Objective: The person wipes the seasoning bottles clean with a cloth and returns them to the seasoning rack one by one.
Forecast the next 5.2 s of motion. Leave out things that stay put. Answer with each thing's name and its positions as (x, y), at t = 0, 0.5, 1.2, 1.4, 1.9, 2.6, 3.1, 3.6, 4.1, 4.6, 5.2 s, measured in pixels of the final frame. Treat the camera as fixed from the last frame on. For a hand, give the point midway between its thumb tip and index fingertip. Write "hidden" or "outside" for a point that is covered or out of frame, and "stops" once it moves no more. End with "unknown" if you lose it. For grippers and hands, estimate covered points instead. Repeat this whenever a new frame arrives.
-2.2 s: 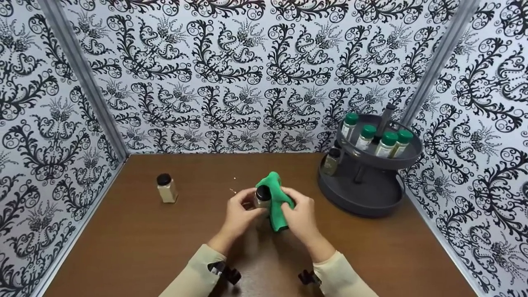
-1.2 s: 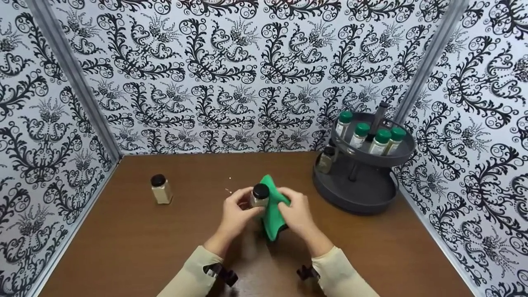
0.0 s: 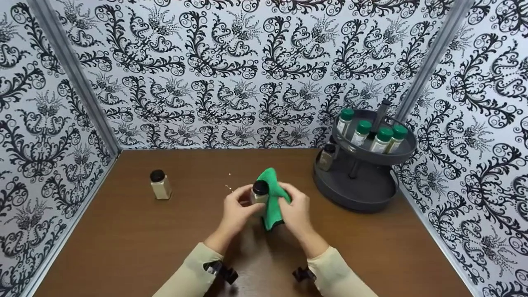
black-capped seasoning bottle: (260, 194) (258, 192) (262, 195) (261, 195) (260, 193) (260, 194) (261, 193) (261, 193) (255, 191) (250, 193) (245, 197)
green cleaning cloth: (274, 198) (272, 206) (276, 193) (274, 202) (274, 197) (272, 207) (276, 194) (276, 194) (264, 217) (281, 200) (285, 196)
left hand: (261, 197) (260, 196) (262, 198) (263, 197) (261, 196) (262, 197) (262, 197) (262, 196) (257, 193) (252, 194) (246, 199)
right hand: (277, 193) (274, 196) (280, 191) (277, 197) (277, 194) (275, 199) (280, 192) (280, 191) (270, 208) (292, 195) (296, 190)

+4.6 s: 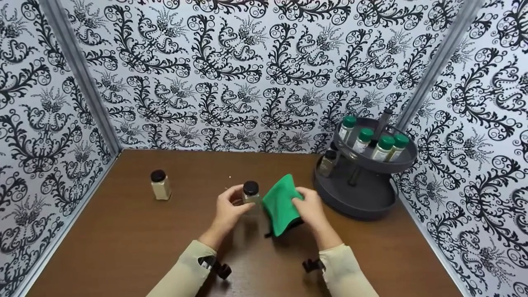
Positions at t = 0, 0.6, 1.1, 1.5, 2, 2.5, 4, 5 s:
left hand: (253, 198) (246, 202) (247, 203) (241, 195) (245, 198) (243, 202) (261, 200) (261, 198)
right hand: (293, 199) (296, 195) (293, 197) (293, 197) (293, 197) (290, 199) (276, 201) (277, 197)

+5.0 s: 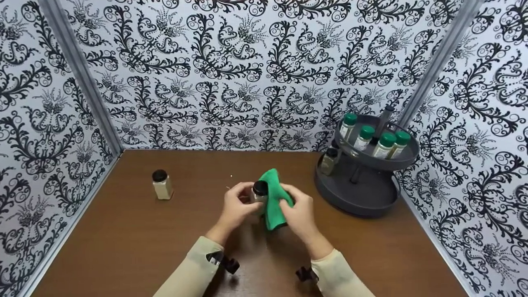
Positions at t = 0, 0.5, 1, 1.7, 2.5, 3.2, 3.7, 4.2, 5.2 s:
green cleaning cloth: (275, 199) (269, 215) (270, 214) (272, 213) (275, 201) (277, 193) (275, 207) (268, 216) (278, 195)

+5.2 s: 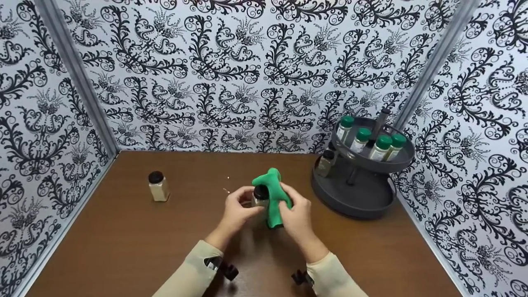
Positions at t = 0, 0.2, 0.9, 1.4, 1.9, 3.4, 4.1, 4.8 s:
black-capped seasoning bottle: (261, 197) (260, 197) (259, 197) (262, 198) (260, 195) (246, 198) (242, 198) (242, 201)
green cleaning cloth: (275, 196) (271, 212) (265, 221) (273, 211) (272, 196) (285, 194) (278, 198) (278, 200)
left hand: (262, 201) (263, 201) (262, 199) (265, 201) (262, 198) (248, 199) (245, 200) (241, 194)
right hand: (278, 196) (274, 203) (272, 208) (276, 203) (278, 199) (300, 188) (294, 191) (291, 193)

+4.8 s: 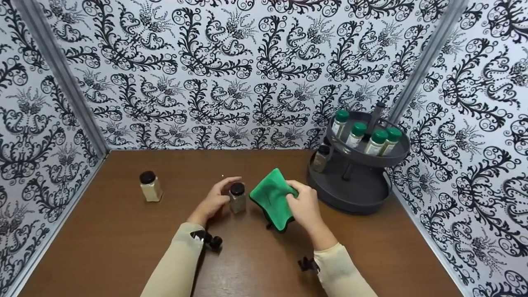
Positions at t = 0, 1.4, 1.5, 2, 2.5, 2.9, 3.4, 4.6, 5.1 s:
black-capped seasoning bottle: (238, 199) (242, 200) (239, 200) (252, 191) (256, 192) stops
green cleaning cloth: (274, 198) (272, 201) (272, 201) (273, 195) (268, 206) (271, 194) (270, 199) (266, 213) (266, 219)
left hand: (236, 192) (241, 203) (241, 203) (253, 196) (259, 195) stops
right hand: (287, 190) (284, 193) (283, 193) (281, 190) (268, 195) (274, 189) (274, 191) (270, 199) (271, 202)

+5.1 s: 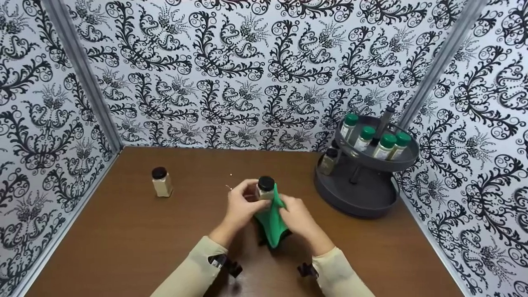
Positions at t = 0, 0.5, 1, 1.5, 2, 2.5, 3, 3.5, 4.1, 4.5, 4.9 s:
green cleaning cloth: (272, 218) (275, 206) (280, 188) (280, 193) (274, 209) (269, 219) (276, 203) (277, 193) (276, 190) (276, 197) (271, 207)
right hand: (278, 202) (279, 199) (285, 189) (284, 191) (278, 198) (277, 203) (280, 197) (281, 193) (281, 192) (280, 193) (277, 197)

